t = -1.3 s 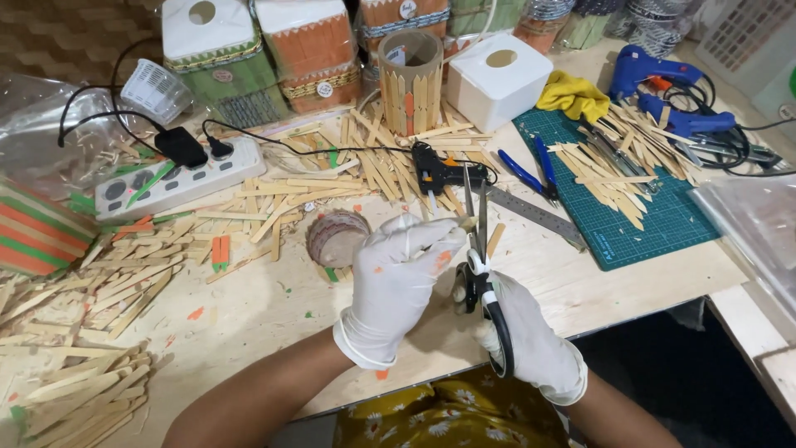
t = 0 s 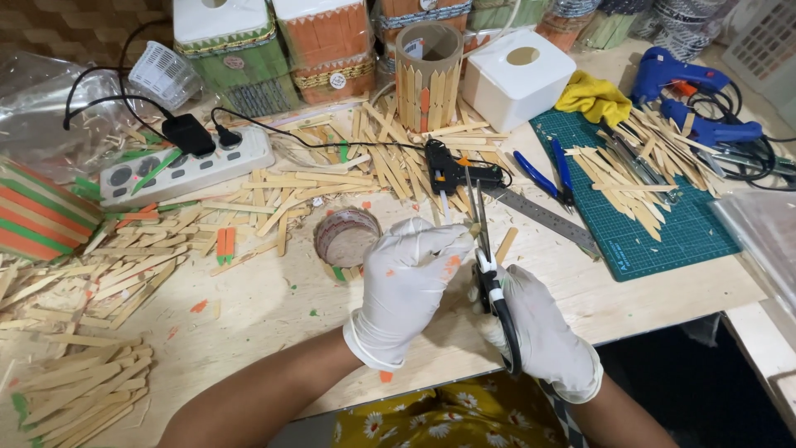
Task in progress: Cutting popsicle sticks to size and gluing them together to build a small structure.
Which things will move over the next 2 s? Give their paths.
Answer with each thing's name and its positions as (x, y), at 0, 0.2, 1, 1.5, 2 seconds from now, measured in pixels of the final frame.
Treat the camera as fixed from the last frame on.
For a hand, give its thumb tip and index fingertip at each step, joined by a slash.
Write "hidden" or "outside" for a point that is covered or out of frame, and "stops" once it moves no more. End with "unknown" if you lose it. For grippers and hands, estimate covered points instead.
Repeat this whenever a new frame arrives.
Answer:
black and white scissors: (488, 271) (489, 271) (526, 225) stops
plain wooden popsicle stick: (465, 231) (465, 231) (374, 181) (350, 161) (391, 145)
black hot glue gun: (456, 171) (456, 171) (456, 171) (444, 165) (456, 135)
left hand: (462, 246)/(463, 234) (464, 247)/(461, 234) (370, 199)/(389, 179) (354, 159)/(358, 148) (383, 162)/(379, 162)
right hand: (474, 315)/(473, 309) (478, 310)/(476, 308) (547, 254)/(559, 222) (462, 188)/(453, 151) (462, 167)/(459, 163)

